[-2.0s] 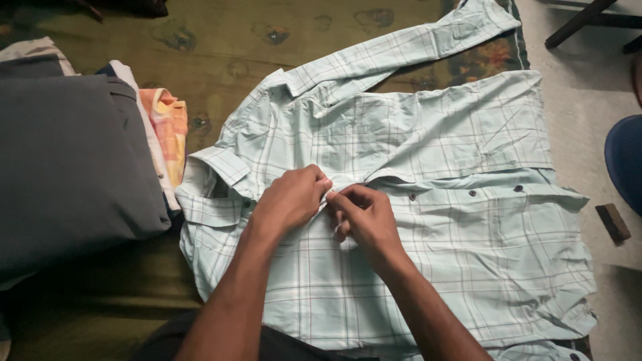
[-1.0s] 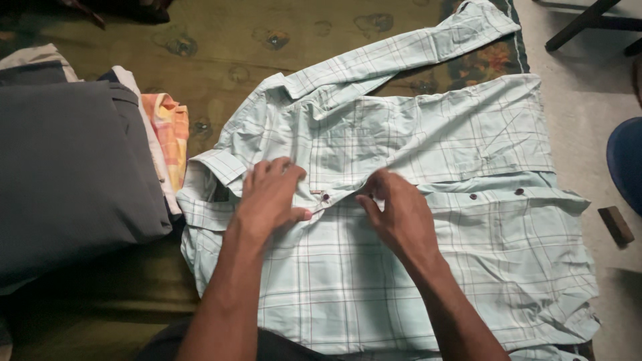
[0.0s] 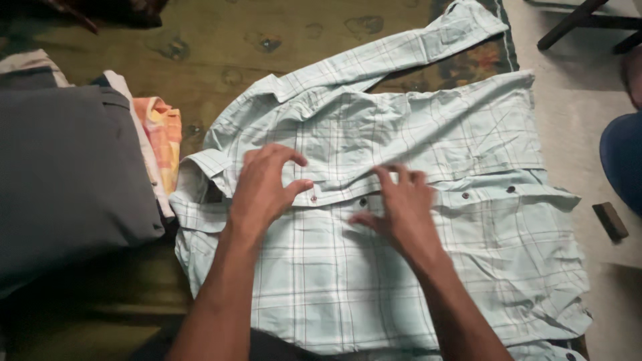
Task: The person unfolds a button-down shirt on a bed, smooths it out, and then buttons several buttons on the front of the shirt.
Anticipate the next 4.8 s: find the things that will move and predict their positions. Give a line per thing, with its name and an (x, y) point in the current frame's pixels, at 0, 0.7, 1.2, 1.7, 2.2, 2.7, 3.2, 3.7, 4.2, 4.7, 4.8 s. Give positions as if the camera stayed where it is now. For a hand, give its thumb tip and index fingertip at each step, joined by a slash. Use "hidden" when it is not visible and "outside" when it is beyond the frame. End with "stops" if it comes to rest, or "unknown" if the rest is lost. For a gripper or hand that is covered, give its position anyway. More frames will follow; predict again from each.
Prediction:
left hand: (312, 192)/(301, 167) (315, 200)/(315, 192) (317, 195)/(313, 190) (316, 193)/(311, 188) (317, 189)/(312, 187) (315, 193)/(310, 186) (361, 198)/(367, 184) (360, 195)/(355, 184) (360, 195)/(358, 180) (357, 177)/(352, 180) (357, 177)/(354, 179)
right hand: (353, 225)/(375, 167) (330, 230)/(317, 208) (335, 233)/(317, 203) (340, 229)/(321, 198) (341, 230)/(320, 201) (310, 249)/(318, 202) (368, 202)/(367, 196) (368, 198)/(370, 194) (367, 199)/(365, 190) (367, 190)/(363, 181) (367, 187)/(366, 180)

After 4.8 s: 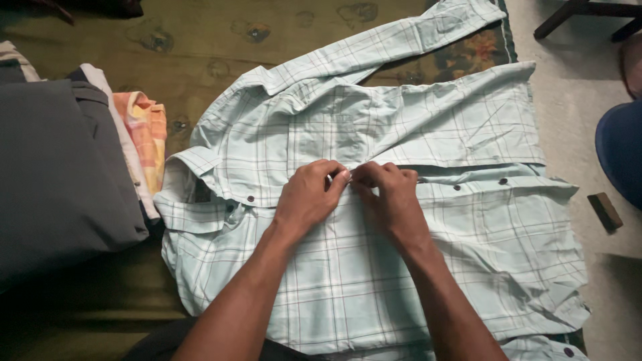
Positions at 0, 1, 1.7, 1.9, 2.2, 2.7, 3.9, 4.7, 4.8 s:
left hand: (349, 174)/(345, 176) (350, 187)/(351, 178) (351, 188)/(352, 180) (347, 189)/(350, 179) (350, 188)/(351, 181) (348, 172)/(346, 173) (335, 189)/(320, 155) (362, 197)/(357, 190) (362, 197)/(358, 189)
right hand: (358, 184)/(357, 176) (358, 188)/(358, 179) (367, 187)/(364, 179) (363, 190)/(357, 178) (365, 186)/(358, 182) (368, 192)/(354, 173) (377, 223)/(397, 164) (393, 194)/(399, 184) (397, 199)/(404, 190)

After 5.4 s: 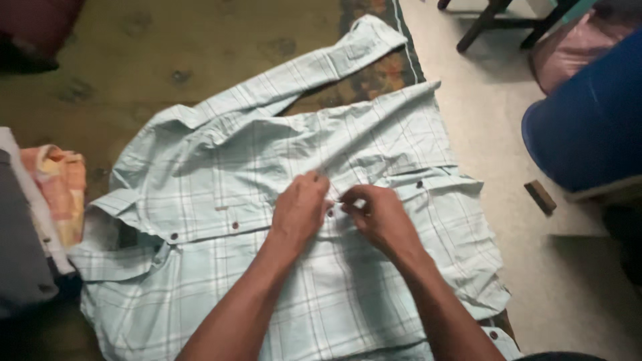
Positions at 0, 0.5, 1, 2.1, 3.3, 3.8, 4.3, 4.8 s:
right hand: (346, 210)/(342, 201) (346, 210)/(336, 197) (338, 214)/(337, 204) (333, 209)/(334, 194) (335, 207)/(327, 193) (336, 209)/(339, 201) (337, 212)/(337, 206) (336, 211)/(334, 196)

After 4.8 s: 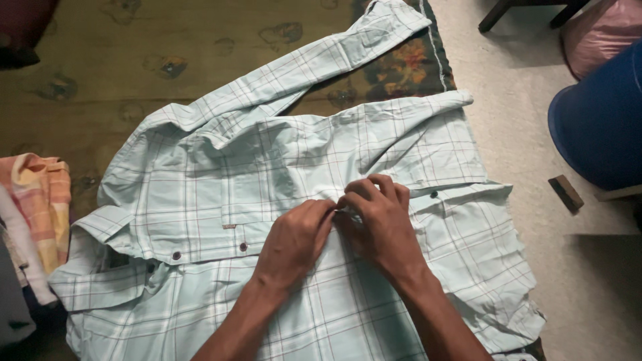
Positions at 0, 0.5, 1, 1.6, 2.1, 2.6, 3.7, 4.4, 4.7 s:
left hand: (332, 219)/(331, 208) (329, 211)/(335, 204) (330, 207)/(324, 210) (331, 212)/(328, 208) (332, 225)/(330, 214) (287, 185)/(278, 186) (283, 249)/(280, 226) (297, 286)/(283, 249) (306, 295)/(283, 249)
right hand: (343, 222)/(340, 204) (341, 217)/(342, 210) (341, 222)/(337, 211) (346, 223)/(337, 207) (346, 219)/(341, 208) (350, 227)/(348, 201) (364, 233)/(357, 203) (356, 231)/(356, 225) (343, 238)/(340, 222)

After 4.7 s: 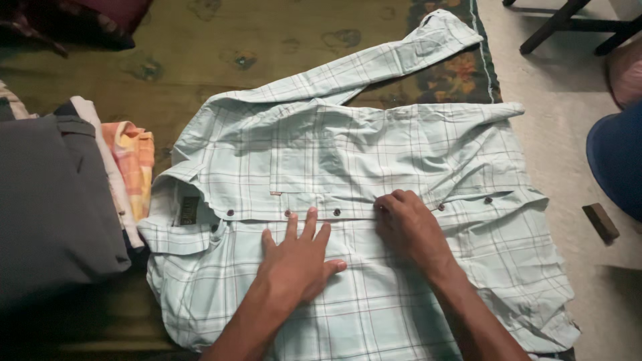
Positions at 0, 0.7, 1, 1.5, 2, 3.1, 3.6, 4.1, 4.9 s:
light blue plaid button-down shirt: (360, 212) (361, 214) (357, 210) (350, 211) (336, 216) stops
left hand: (345, 264)/(325, 224) (207, 245)/(182, 227) (197, 219)/(189, 203) (183, 207)/(177, 208) (188, 197)/(181, 192) (194, 193)/(184, 190) (187, 194)/(183, 191) (193, 189)/(191, 186) (185, 177)/(189, 186)
right hand: (380, 219)/(378, 205) (370, 223)/(365, 204) (293, 226)/(293, 212) (213, 182)/(215, 179) (211, 192)/(210, 192) (198, 199)/(206, 203) (204, 195)/(205, 191) (202, 195)/(209, 188) (183, 195)/(181, 189)

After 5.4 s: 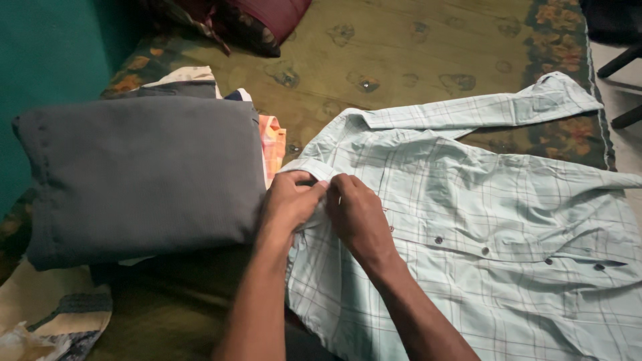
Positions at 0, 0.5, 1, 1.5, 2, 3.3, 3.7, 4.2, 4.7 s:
left hand: (324, 185)/(319, 185) (330, 169)/(323, 182) (323, 182)/(314, 182) (329, 185)/(315, 183) (336, 180)/(317, 182) (331, 186)/(315, 178) (332, 186)/(325, 187) (331, 183)/(328, 199) (337, 185)/(328, 203)
right hand: (334, 194)/(336, 190) (333, 203)/(334, 197) (333, 198)/(341, 187) (342, 197)/(352, 196) (337, 199)/(345, 202) (337, 205)/(347, 206) (330, 200)/(340, 202) (339, 204)/(341, 193) (341, 202)/(344, 202)

